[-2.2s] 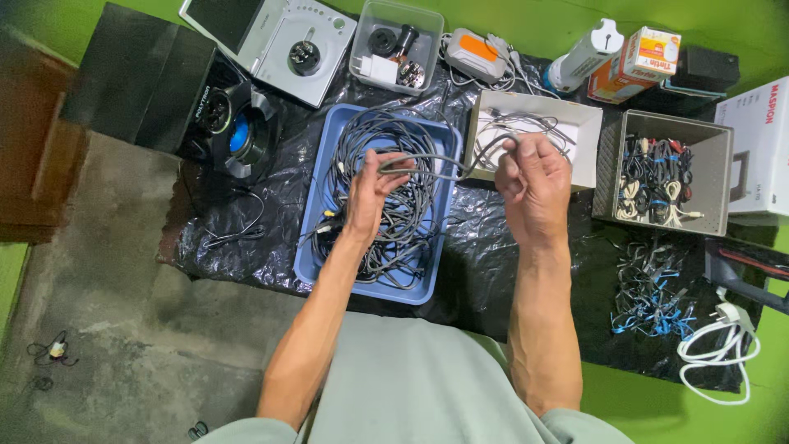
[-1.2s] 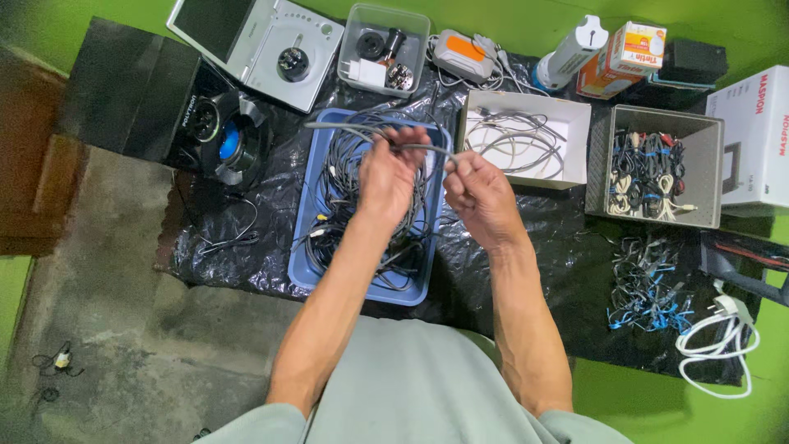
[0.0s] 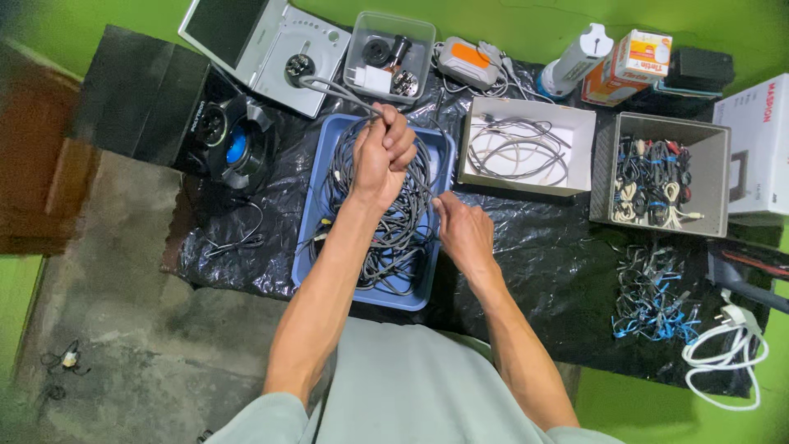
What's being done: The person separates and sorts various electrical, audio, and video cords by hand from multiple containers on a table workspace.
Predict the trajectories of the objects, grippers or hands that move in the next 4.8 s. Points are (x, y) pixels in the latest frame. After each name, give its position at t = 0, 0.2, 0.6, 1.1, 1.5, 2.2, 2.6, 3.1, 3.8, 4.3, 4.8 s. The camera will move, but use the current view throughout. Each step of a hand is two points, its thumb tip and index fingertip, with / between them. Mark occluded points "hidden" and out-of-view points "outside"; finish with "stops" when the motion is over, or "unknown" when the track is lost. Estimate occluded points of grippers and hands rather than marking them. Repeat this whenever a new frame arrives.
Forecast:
thick gray cable: (385, 121) (382, 121) (406, 144) (400, 153) (387, 160) (397, 180) (393, 173) (402, 191) (415, 203) (425, 238) (424, 250)
left hand: (377, 108)/(392, 122) (380, 107)/(396, 118) (406, 135)/(428, 145) (363, 96)/(399, 121) (377, 136)/(380, 151) (369, 157)/(370, 163) (341, 137)/(346, 150) (300, 125)/(331, 142) (304, 148)/(330, 171) (361, 176)/(377, 189) (427, 197)/(417, 199)
right hand: (435, 200)/(439, 207) (429, 208)/(439, 194) (440, 189)/(421, 199) (453, 214)/(453, 216) (480, 215)/(482, 215) (495, 219)/(498, 218) (499, 221)/(505, 222) (519, 222)/(519, 217) (553, 225)/(551, 223) (546, 181)/(547, 176) (434, 185)/(432, 178)

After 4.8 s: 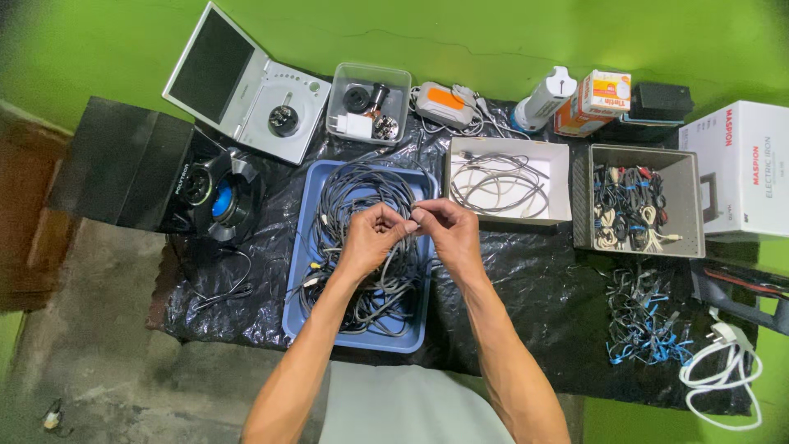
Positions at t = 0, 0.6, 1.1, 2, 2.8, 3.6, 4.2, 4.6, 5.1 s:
thick gray cable: (413, 277) (425, 251) (449, 253) (497, 230) (507, 176) (501, 180) stops
left hand: (412, 226)/(403, 228) (418, 231)/(427, 264) (438, 253)/(429, 285) (453, 245)/(462, 242) (461, 194)/(475, 174) (446, 223)/(452, 201) (312, 253)/(308, 239) (331, 274)/(325, 261) (326, 276)/(321, 264)
right hand: (418, 214)/(416, 208) (468, 194)/(463, 193) (499, 197)/(493, 198) (559, 197)/(557, 196) (556, 177)/(560, 180) (544, 189)/(556, 184) (392, 251)/(393, 248) (368, 279)/(370, 273) (368, 263)/(371, 262)

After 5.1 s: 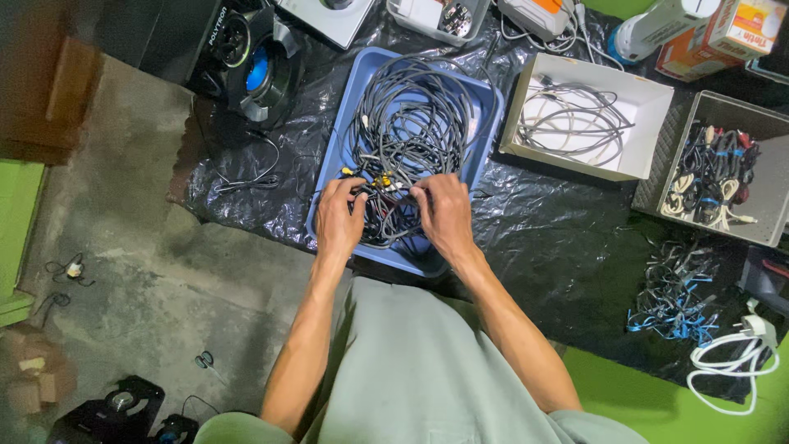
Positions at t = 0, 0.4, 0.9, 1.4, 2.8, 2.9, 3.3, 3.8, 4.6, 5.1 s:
thick gray cable: (404, 187) (476, 173) (470, 180) (482, 154) (542, 205) (545, 206) (551, 211) (502, 231) (465, 134) (443, 147)
left hand: (364, 195)/(361, 181) (403, 190)/(412, 185) (347, 111)/(365, 130) (338, 120)/(355, 118) (489, 240)/(487, 255) (504, 267)/(489, 275) (450, 217)/(460, 247) (435, 136)/(457, 150) (431, 95)/(447, 93) (392, 76)/(406, 70)
right hand: (416, 189)/(420, 189) (524, 145)/(513, 152) (574, 149)/(554, 154) (626, 149)/(625, 135) (636, 123)/(629, 123) (634, 126)/(624, 124) (702, 131)/(680, 136) (599, 101)/(576, 113) (458, 152)/(482, 128) (455, 170)/(462, 164)

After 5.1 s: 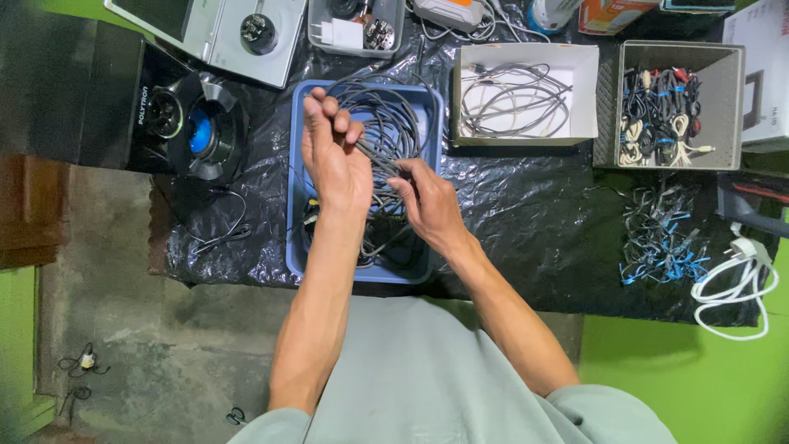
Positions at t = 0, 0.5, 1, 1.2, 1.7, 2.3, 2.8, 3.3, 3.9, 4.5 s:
thick gray cable: (376, 158) (375, 168) (378, 165) (383, 164) (464, 123) (521, 97) (517, 93) (517, 93) hidden hidden
thin black cable with white plug: hidden hidden hidden hidden hidden hidden hidden hidden (305, 164) (338, 146)
left hand: (306, 105)/(320, 95) (276, 115)/(310, 127) (257, 107)/(292, 124) (267, 103)/(300, 127) (395, 98)/(408, 103) (487, 90)/(477, 80) (367, 90)/(366, 78) (295, 176)/(291, 167) (277, 193)/(277, 183) (338, 153)/(335, 140)
right hand: (393, 177)/(399, 169) (398, 182)/(410, 179) (410, 186)/(421, 176) (412, 188)/(427, 180) (520, 137)/(525, 134) (565, 91)/(559, 97) (569, 85)/(581, 79) (416, 138)/(413, 134) (311, 166)/(314, 156) (347, 152)/(352, 148)

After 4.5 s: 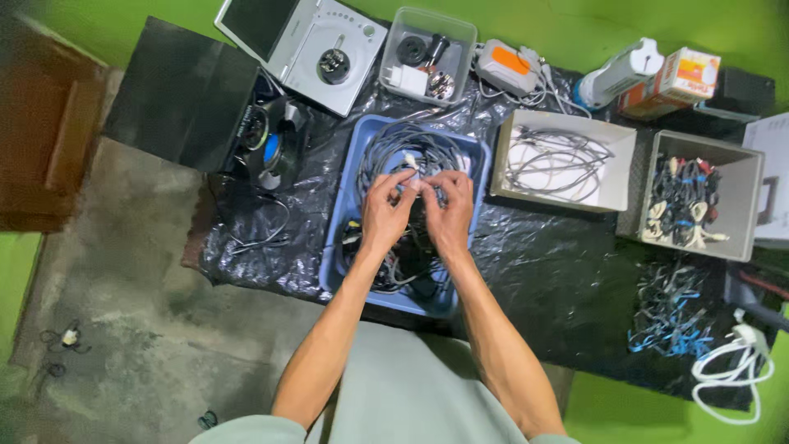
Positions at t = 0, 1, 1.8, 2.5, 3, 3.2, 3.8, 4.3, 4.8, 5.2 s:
thin black cable with white plug: (415, 180) (456, 157) (484, 156) (451, 149) (443, 146) (445, 152) (462, 170) (491, 174) (485, 220) (486, 221)
left hand: (415, 186)/(412, 174) (441, 122)/(438, 115) (471, 138)/(476, 140) (400, 81)/(403, 77) (361, 59)/(363, 59) (351, 54)/(355, 50) (335, 81)/(341, 79) (377, 107)/(382, 104) (482, 183)/(476, 188) (486, 193)/(478, 191)
right hand: (423, 186)/(428, 184) (469, 179)/(465, 187) (490, 171)/(486, 180) (498, 202)/(493, 209) (508, 225)/(504, 232) (512, 231)/(511, 237) (576, 237)/(569, 239) (618, 219)/(610, 219) (504, 173)/(501, 170) (491, 184)/(489, 179)

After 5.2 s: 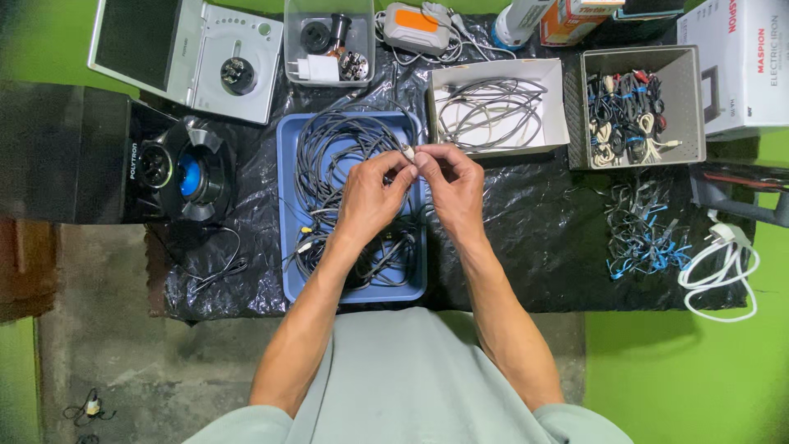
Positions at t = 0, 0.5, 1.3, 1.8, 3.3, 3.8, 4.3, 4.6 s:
thin black cable with white plug: (417, 197) (419, 204) (493, 114) (507, 108) (473, 114) hidden hidden hidden
black cable: hidden hidden hidden hidden (340, 199) (331, 195) (349, 155) (378, 135)
left hand: (415, 168)/(409, 168) (411, 191)/(409, 147) (429, 121)/(424, 116) (462, 129)/(471, 121) (318, 211)/(317, 199) (310, 199)/(307, 194) (292, 157)/(293, 154) (304, 134)/(310, 143)
right hand: (419, 157)/(417, 152) (412, 178)/(409, 183) (560, 117)/(553, 116) (550, 108)/(557, 107) (361, 207)/(355, 196) (356, 195)/(360, 192) (412, 155)/(408, 156) (467, 129)/(464, 138)

